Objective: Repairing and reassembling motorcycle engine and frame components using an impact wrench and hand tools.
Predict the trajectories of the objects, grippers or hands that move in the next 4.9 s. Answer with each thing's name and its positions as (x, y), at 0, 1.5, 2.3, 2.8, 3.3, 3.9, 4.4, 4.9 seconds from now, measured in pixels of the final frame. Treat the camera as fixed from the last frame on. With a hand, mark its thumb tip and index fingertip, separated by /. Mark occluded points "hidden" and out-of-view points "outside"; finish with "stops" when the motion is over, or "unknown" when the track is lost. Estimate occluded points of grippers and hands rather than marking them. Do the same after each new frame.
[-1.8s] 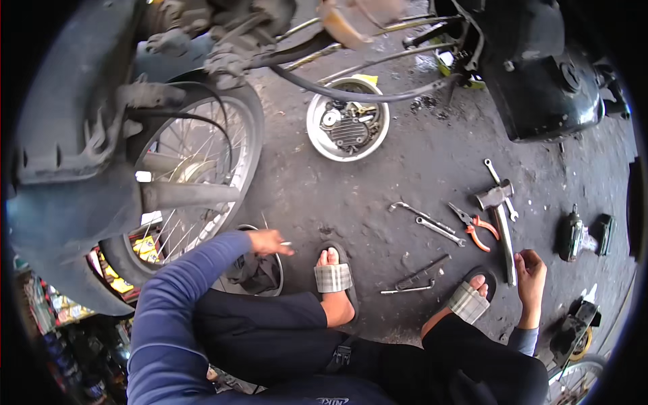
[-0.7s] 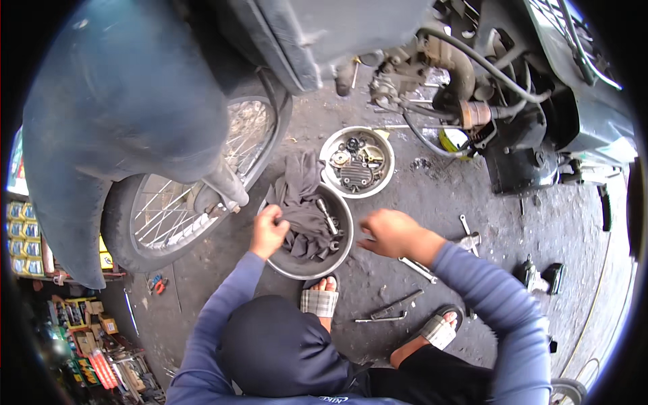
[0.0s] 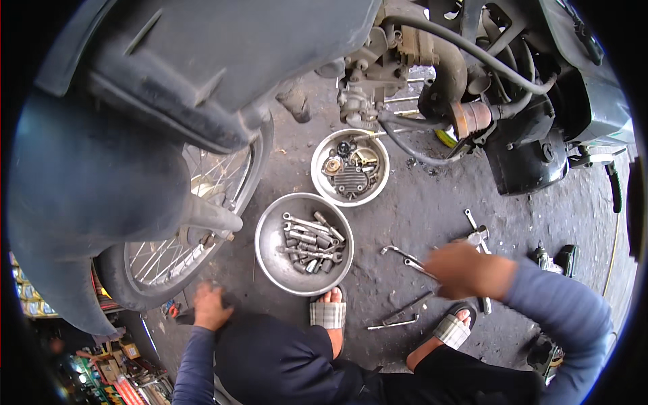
dark gray rag: (197, 312) hidden hidden hidden hidden (242, 314) stops
teal cordless impact wrench: (553, 261) (544, 268) hidden hidden (601, 253) (563, 275) (543, 273) (551, 268)
long chrome socket: hidden (508, 238) (611, 185) (601, 176) (580, 219) (534, 226) (534, 226) (529, 196)
left hand: (227, 299)/(220, 283) (481, 217)/(477, 229) (591, 183)/(592, 199) (595, 175)/(592, 187) (559, 181)/(564, 194) (493, 259)/(494, 249) (302, 250)/(301, 225) (340, 247)/(331, 242)
right hand: (444, 288)/(439, 274) (517, 280)/(530, 255) (567, 243)/(569, 235) (562, 235)/(562, 229) (554, 267)/(552, 257) (544, 280)/(541, 279) (528, 288)/(535, 282) (530, 197)/(528, 192)

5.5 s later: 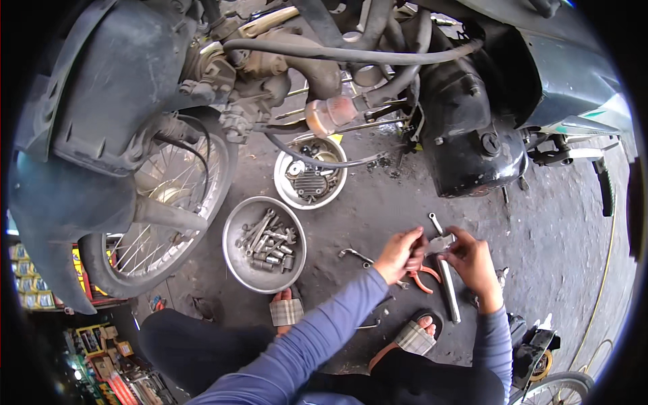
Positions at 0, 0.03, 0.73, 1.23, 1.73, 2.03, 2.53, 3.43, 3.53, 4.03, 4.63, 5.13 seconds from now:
teal cordless impact wrench: (502, 281) (502, 281) (493, 292) (487, 294) (486, 300) (484, 300) (479, 294) (543, 218) (541, 216) (539, 215) (534, 253) (530, 288)
long chrome socket: (448, 241) (453, 248) (469, 260) stops
short chrome socket: hidden hidden hidden hidden hidden (266, 269) (436, 247) (493, 196) (498, 191) (520, 166) (523, 208) (521, 252)
silver footrest bracket with rubber peg: (579, 154) (579, 154) (579, 154) (579, 154) (579, 154) (579, 154) (579, 154) (579, 154) (579, 154) (579, 154) (579, 154) (568, 146)
left hand: (420, 228)/(423, 244) (413, 224)/(413, 240) (252, 257)/(251, 255) (258, 245)/(263, 236) (257, 264)/(265, 258) (266, 276)/(273, 264) (449, 230)/(444, 243) (524, 165)/(523, 169) (523, 163)/(522, 167) (512, 153)/(521, 156) (507, 149)/(516, 156) (502, 153)/(515, 163)
right hand: (447, 254)/(450, 233) (455, 257)/(460, 238) (485, 315)/(499, 288) (480, 315)/(490, 296) (479, 311)/(487, 304) (468, 322)/(473, 309) (439, 310)/(439, 298) (515, 208)/(503, 200) (513, 205)/(505, 201) (518, 207)/(504, 207) (532, 254)/(511, 241) (576, 200)/(559, 193)

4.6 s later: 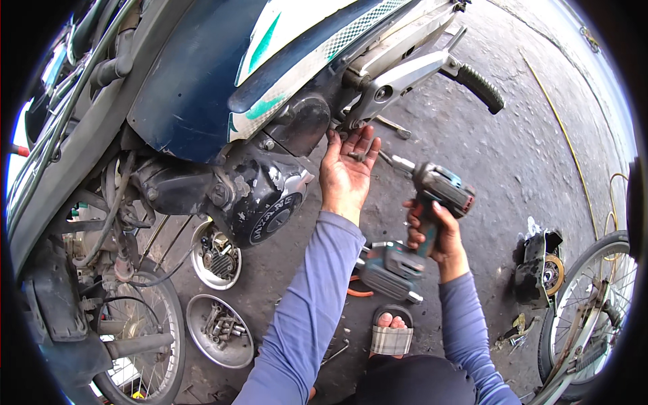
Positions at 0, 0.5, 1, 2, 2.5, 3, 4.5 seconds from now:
teal cordless impact wrench: (437, 200) (478, 221) (478, 221) (478, 221) (478, 221) (478, 221) (472, 225)
short chrome socket: (402, 164) (439, 199) stops
silver footrest bracket with rubber peg: (410, 73) (392, 70) (465, 112) (471, 137) stops
small steel bolt: (356, 156) (350, 170) (386, 198) (359, 241) (327, 260) (294, 274) hidden
small metal washer: hidden hidden (433, 153) (400, 176) (347, 231) hidden hidden
left hand: (332, 131)/(350, 127) (332, 137)/(353, 135) (380, 164)/(394, 173) (362, 233)/(364, 226) (327, 256)/(335, 246) (288, 272)/(296, 258) (373, 280)/(373, 278)
right hand: (439, 201)/(410, 203) (449, 110)/(434, 117) (463, 86)/(450, 101) (402, 189)/(404, 182) (368, 229)/(364, 228) (385, 242)/(386, 241) (466, 224)/(472, 226)

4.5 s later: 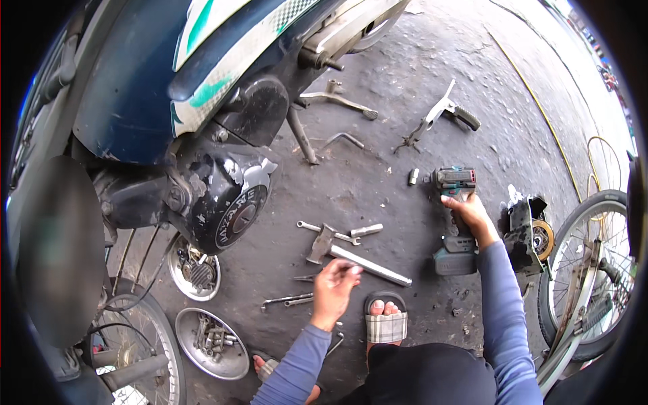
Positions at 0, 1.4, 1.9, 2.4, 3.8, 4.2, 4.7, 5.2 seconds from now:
teal cordless impact wrench: (456, 200) (433, 265) (432, 263) (432, 260) (432, 261) stops
left hand: (360, 270)/(360, 267) (221, 342)/(207, 328) (206, 335)/(207, 331) (212, 337)/(193, 324) (220, 332)/(213, 323) (233, 345)/(226, 334) (211, 321)/(206, 318) (217, 321)/(211, 317)
right hand: (450, 200)/(456, 201) (422, 277)/(424, 273) (422, 277)/(425, 273) (420, 277)/(424, 274) (420, 277)/(424, 275) (421, 277)/(425, 275) (419, 279)/(423, 277) (417, 281)/(422, 280)

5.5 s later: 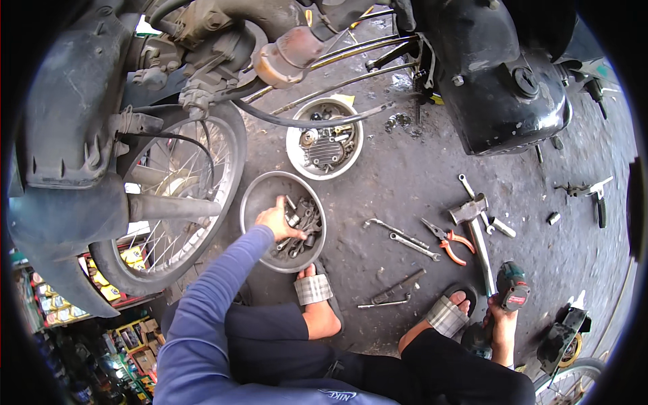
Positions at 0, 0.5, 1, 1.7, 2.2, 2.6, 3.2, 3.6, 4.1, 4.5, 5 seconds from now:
teal cordless impact wrench: (510, 294) (508, 292) (511, 293) (500, 298) (525, 296) (544, 292) (580, 270) hidden hidden (585, 241) (580, 228)
slim socket extension bit: hidden hidden hidden (334, 283) (502, 232) (515, 215) (546, 152) (560, 100) (566, 105) (525, 139) (526, 122)
left hand: (298, 229)/(282, 201) (295, 232)/(265, 192) (295, 248)/(292, 236) (359, 255)/(357, 277) (530, 191)/(536, 199) (515, 173)/(525, 183) (572, 145)/(577, 137) (579, 81)/(593, 82) (589, 103)/(606, 107) (534, 137)/(547, 134) (533, 112)/(544, 112)
right hand: (492, 300)/(496, 297) (491, 301)/(493, 300) (493, 301)/(494, 301) (478, 318)/(482, 303) (484, 299)/(492, 285) (509, 287)/(511, 273) (536, 261)/(540, 243) (551, 238)/(565, 211) (551, 243)/(571, 216) (514, 229)/(507, 226) (494, 209)/(501, 194)

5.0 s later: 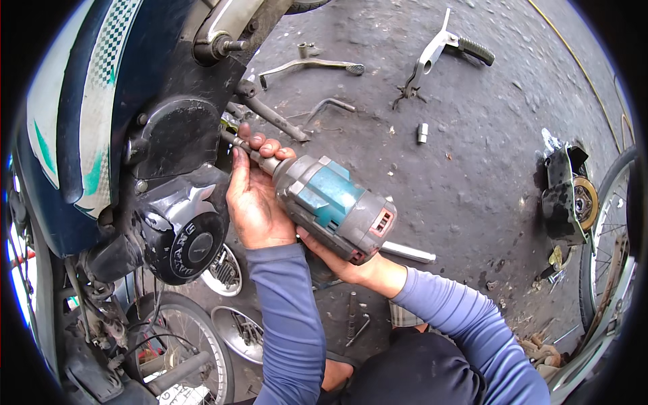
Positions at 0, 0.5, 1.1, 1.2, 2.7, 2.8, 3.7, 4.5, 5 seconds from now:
teal cordless impact wrench: (334, 210) (352, 194) (480, 206) stops
slim socket extension bit: (249, 150) (253, 149) (430, 158) stops
dark gray sprocket cover: (179, 139) (179, 139) (179, 139) (179, 139) (251, 113) (288, 137) (369, 35) (378, 39) (378, 39)
left hand: (228, 152)/(243, 126) (237, 152)/(256, 127) (140, 288)/(125, 267) (137, 282)/(119, 261) (150, 324)/(115, 306) (259, 292)/(207, 258) (341, 60)/(344, 55) (359, 261)/(359, 252) (320, 337)/(319, 327)
right hand: (298, 245)/(297, 223) (326, 232)/(325, 216) (372, 120)/(372, 108) (338, 110)/(339, 89) (298, 84)/(261, 98) (339, 107)/(304, 120) (388, 24)/(405, 26) (464, 202)/(470, 184) (424, 161)/(408, 142)

